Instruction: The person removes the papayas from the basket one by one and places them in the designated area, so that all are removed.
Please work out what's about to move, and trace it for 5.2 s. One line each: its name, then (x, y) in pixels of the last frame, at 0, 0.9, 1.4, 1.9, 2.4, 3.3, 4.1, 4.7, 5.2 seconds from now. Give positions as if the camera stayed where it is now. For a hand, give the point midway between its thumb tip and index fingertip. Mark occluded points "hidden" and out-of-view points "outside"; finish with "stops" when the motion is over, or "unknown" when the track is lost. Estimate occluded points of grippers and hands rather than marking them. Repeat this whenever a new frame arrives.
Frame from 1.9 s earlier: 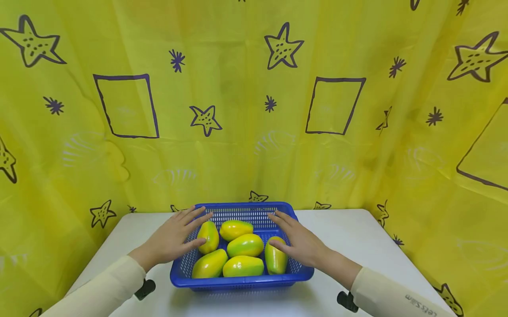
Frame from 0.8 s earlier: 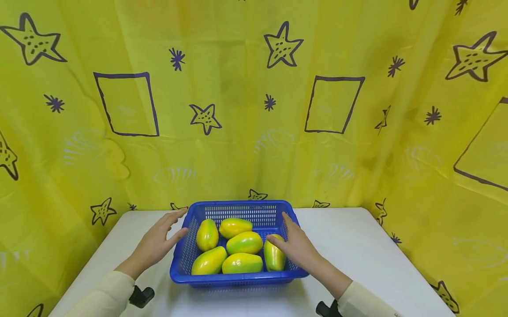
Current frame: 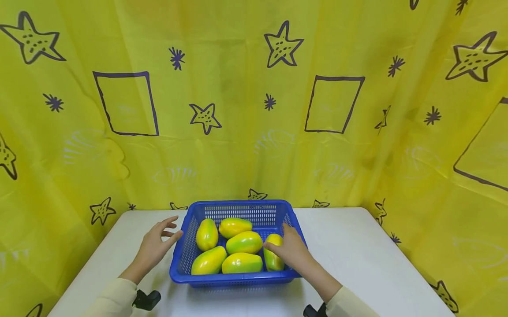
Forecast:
right hand: (279, 234) (278, 241) (277, 242) (276, 243) (275, 243) (273, 244) (273, 244) (274, 241) (276, 240)

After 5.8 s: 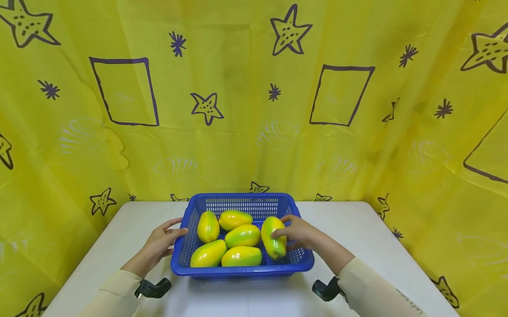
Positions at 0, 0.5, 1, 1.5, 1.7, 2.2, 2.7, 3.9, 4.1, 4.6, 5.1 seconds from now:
yellow-green papaya: (274, 239) (277, 235) (281, 228) (287, 220) (291, 217) (299, 213) (308, 209) (312, 215) (311, 217) (312, 219) (314, 222)
right hand: (280, 231) (282, 227) (288, 221) (294, 213) (297, 210) (304, 206) (313, 203) (319, 210) (318, 211) (319, 213) (320, 216)

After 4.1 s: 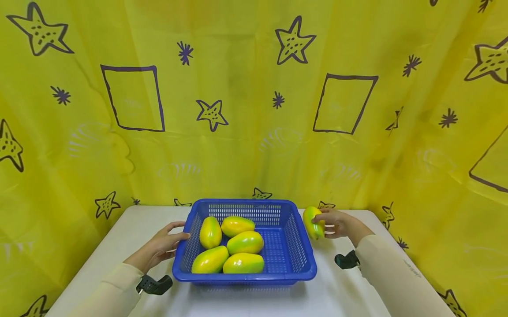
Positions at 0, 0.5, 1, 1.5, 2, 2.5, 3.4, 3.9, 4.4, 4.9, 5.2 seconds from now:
right hand: (321, 218) (322, 220) (323, 223) (323, 224) (323, 225) (323, 224) (309, 198) (268, 208) (253, 222) (249, 229) (249, 232)

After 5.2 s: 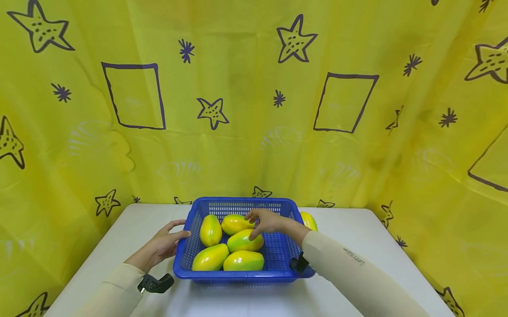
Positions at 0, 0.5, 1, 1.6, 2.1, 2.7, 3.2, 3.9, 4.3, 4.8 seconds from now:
yellow-green papaya: (245, 241) (245, 241) (245, 242) (246, 242) (246, 242) (249, 242) (253, 240) (258, 235) (263, 229) (267, 223)
right hand: (250, 231) (248, 237) (247, 240) (246, 242) (246, 243) (249, 243) (253, 239) (259, 233) (264, 226) (270, 218)

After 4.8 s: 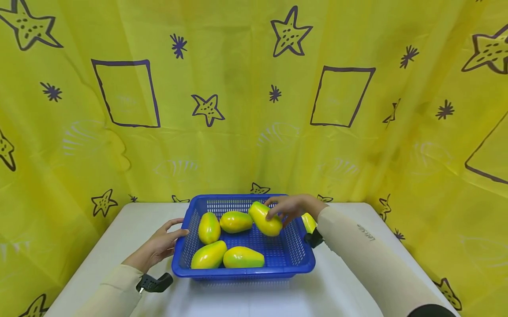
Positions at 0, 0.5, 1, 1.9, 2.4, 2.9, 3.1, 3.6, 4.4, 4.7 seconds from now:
yellow-green papaya: (265, 219) (270, 211) (277, 206) (292, 200) (306, 198) (318, 201) (321, 202) (327, 208) (330, 216) (330, 220)
right hand: (268, 215) (275, 207) (281, 202) (297, 195) (311, 194) (323, 197) (325, 199) (332, 205) (337, 212) (337, 214)

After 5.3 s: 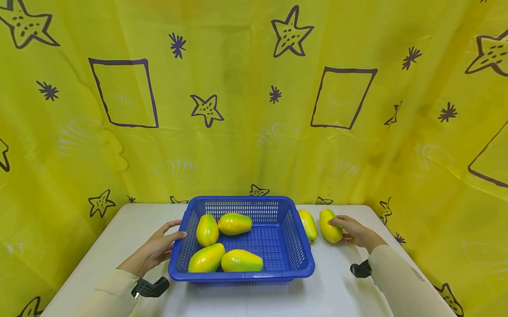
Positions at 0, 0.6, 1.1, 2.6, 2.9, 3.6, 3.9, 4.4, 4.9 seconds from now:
right hand: (338, 220) (338, 220) (338, 219) (289, 204) (264, 221) (241, 252) (239, 257) (237, 263) (237, 263)

